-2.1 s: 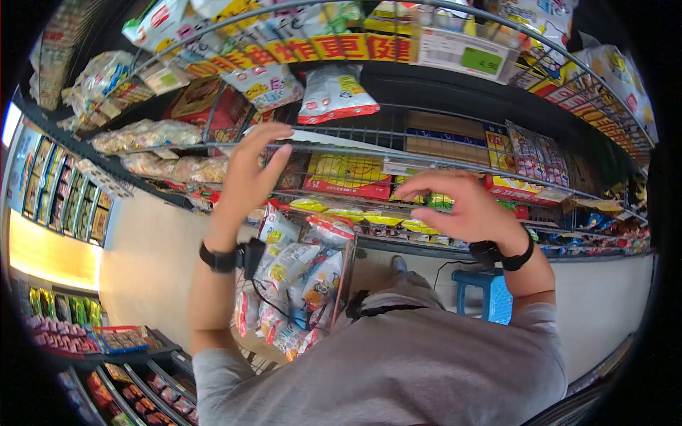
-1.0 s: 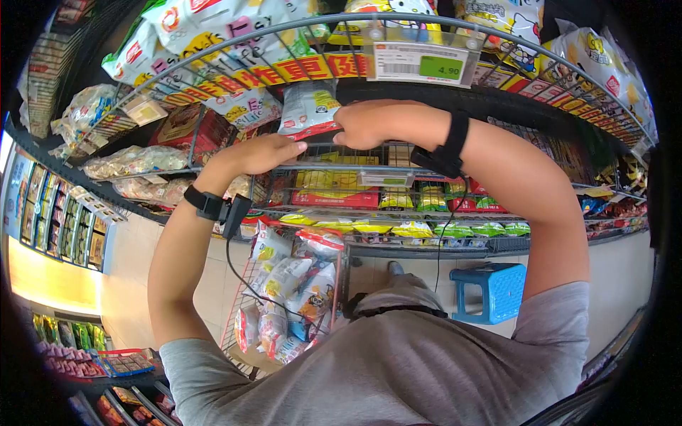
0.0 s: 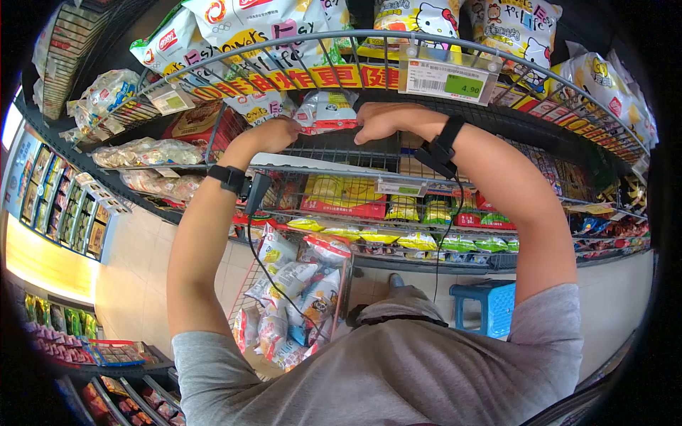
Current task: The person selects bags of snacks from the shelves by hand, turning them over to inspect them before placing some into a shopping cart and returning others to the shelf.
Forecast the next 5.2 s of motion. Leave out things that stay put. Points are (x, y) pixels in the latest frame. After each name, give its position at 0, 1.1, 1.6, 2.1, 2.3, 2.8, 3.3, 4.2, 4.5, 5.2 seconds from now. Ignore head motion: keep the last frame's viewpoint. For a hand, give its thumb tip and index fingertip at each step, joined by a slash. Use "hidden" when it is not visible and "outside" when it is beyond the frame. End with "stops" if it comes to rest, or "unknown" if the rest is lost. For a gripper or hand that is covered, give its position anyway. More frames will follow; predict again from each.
white snack bag with red trim: (326, 111) (372, 291) (446, 278) (526, 307) (541, 311) (532, 316) (466, 335) (300, 314) (274, 307) (260, 279)
left hand: (296, 136)/(298, 131) (326, 329)/(302, 337) outside unknown
right hand: (357, 143)/(369, 128) (362, 309)/(364, 239) (477, 294)/(443, 270) (537, 294)/(518, 285) (552, 297)/(537, 289) (562, 303)/(535, 294) (496, 317)/(464, 318) (315, 304)/(310, 270) (254, 147)/(259, 111) (275, 91)/(276, 85)

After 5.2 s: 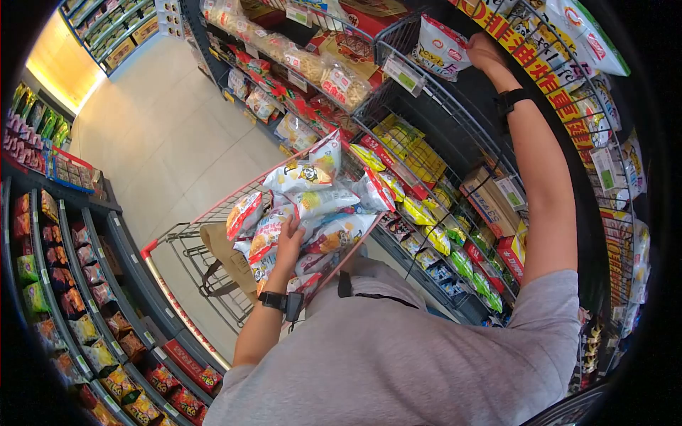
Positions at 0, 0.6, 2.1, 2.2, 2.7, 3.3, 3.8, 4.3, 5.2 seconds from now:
white snack bag with red trim: (442, 49) (455, 62) (478, 347) (478, 345) (453, 306) (388, 295) (325, 237) (305, 228) (305, 228)
white and orange snack bag with maroon trim: hidden (266, 269) (266, 269) (266, 269) (266, 269) (266, 269) (266, 269) (272, 268) (228, 273)
left hand: (302, 228)/(291, 215) (320, 240)/(317, 225) (500, 360)/(520, 342) (496, 356)/(518, 337) (460, 313)/(453, 292) (380, 287)/(380, 285) (297, 253)/(298, 247) (255, 267)/(247, 260) (226, 280)/(219, 274)
right hand: (471, 47)/(472, 44) (486, 81)/(489, 79) (498, 305)/(499, 302) (501, 303)/(500, 301) (496, 291)/(494, 281) (408, 291)/(400, 281) (335, 241)/(338, 222) (345, 242)/(350, 223) (390, 270)/(388, 266)

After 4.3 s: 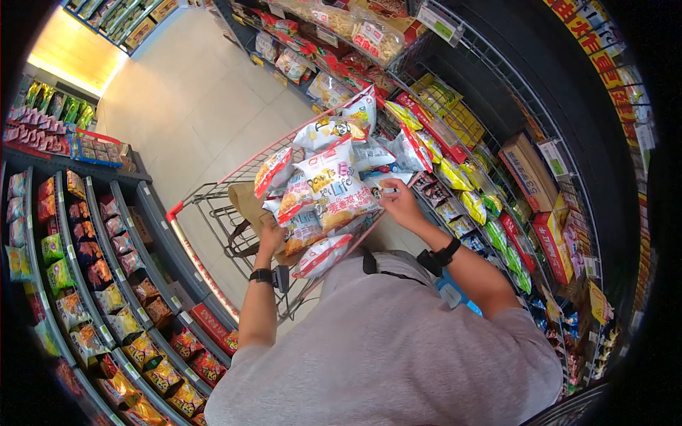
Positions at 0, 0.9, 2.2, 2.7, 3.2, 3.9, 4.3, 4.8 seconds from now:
white and orange snack bag with maroon trim: (302, 228) (253, 232) (545, 326) (539, 307) (536, 292) (533, 294) (533, 311) (532, 314)
left hand: (284, 227)/(277, 220) (251, 240)/(244, 234) (550, 333)/(567, 321) (543, 309)/(559, 291) (532, 298)/(545, 269) (530, 299)/(541, 272) (536, 307)/(548, 294) (535, 311)/(549, 296)
right hand: (379, 201)/(385, 181) (425, 234)/(423, 230) (558, 305)/(549, 287) (551, 290)/(540, 278) (545, 292)/(539, 275) (543, 294)/(537, 278) (549, 293)/(537, 281) (549, 294)/(536, 282)

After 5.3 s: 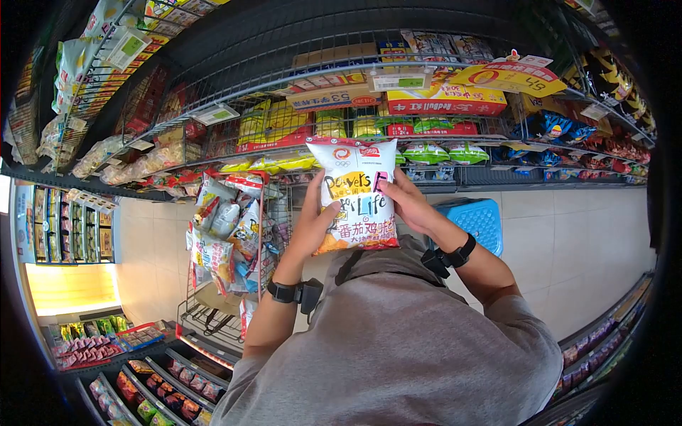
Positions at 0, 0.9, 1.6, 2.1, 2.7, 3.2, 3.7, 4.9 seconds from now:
white and orange snack bag with maroon trim: (356, 195) (481, 120) (574, 77) (581, 76) (556, 43) (561, 58) (531, 51) (531, 51)
left hand: (340, 205)/(325, 172) (466, 108)/(465, 20) (552, 50)/(610, 71) (568, 58)/(615, 69) (555, 52)/(543, 24) (519, 32)/(520, 9) (314, 242)/(315, 246) (209, 269)/(201, 270)
right hand: (380, 183)/(375, 168) (561, 158)/(582, 114) (600, 92)/(601, 66) (606, 86)/(606, 61) (591, 66)/(595, 44) (593, 92)/(610, 76) (374, 211)/(372, 209) (212, 256)/(206, 236)

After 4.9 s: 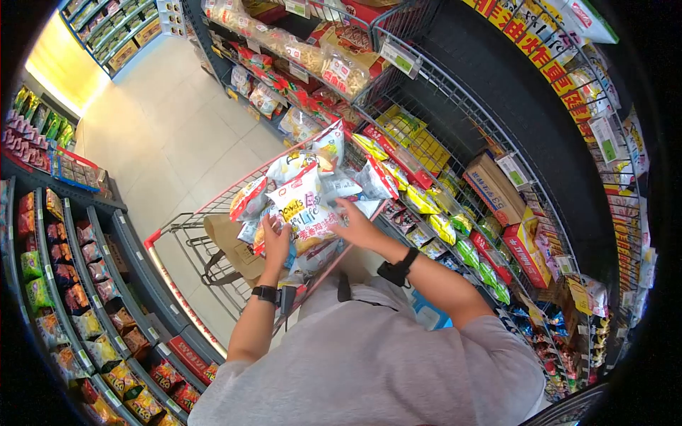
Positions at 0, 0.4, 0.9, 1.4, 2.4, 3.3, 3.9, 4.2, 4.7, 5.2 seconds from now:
white snack bag with red trim: (304, 208) (311, 214) (348, 233) (355, 229) (369, 195) (443, 29) (443, 45) (442, 45) (448, 46) (439, 43)
left hand: (288, 225)/(268, 213) (295, 229)/(290, 212) (329, 237)/(322, 222) (358, 240)/(348, 190) (353, 195)/(339, 166) (417, 24)/(421, 6) (428, 29)/(431, 9) (430, 27)/(433, 10) (433, 10)/outside (423, 10)/outside
right hand: (331, 228)/(337, 201) (326, 214)/(326, 203) (367, 198)/(336, 204) (376, 200)/(348, 203) (392, 198)/(389, 180) (464, 60)/(469, 46) (475, 90)/(482, 101) (476, 89)/(470, 117) (476, 99)/(479, 116) (478, 96)/(473, 116)

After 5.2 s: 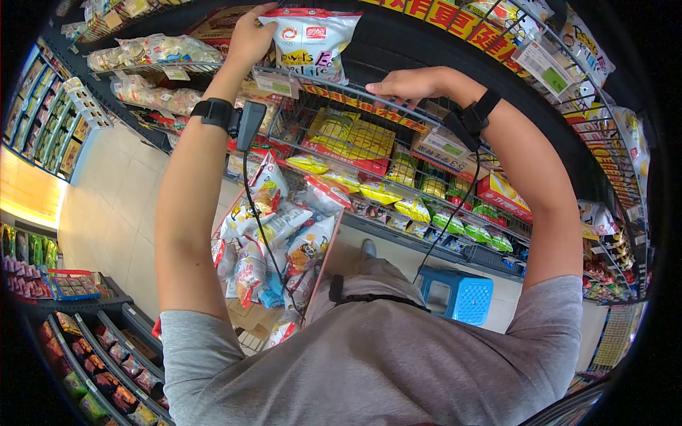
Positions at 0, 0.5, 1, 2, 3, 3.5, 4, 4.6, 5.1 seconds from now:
white and orange snack bag with maroon trim: (310, 244) (310, 244) (310, 244) (299, 253) (520, 293) (528, 265) (532, 281) (487, 269) (492, 266)
left hand: (274, 22)/(272, 4) (266, 37)/(264, 20) (269, 255)/(262, 246) (289, 269)/(282, 266) (537, 306)/(548, 280) (535, 284)/(535, 253) (538, 292)/(550, 257) (484, 274)/(499, 235) (496, 267)/(503, 230)
right hand: (366, 87)/(377, 105) (381, 101)/(389, 95) (353, 243)/(349, 237) (395, 284)/(390, 279) (538, 279)/(512, 266) (539, 287)/(543, 263) (555, 257)/(538, 246) (519, 251)/(495, 237) (526, 250)/(502, 236)

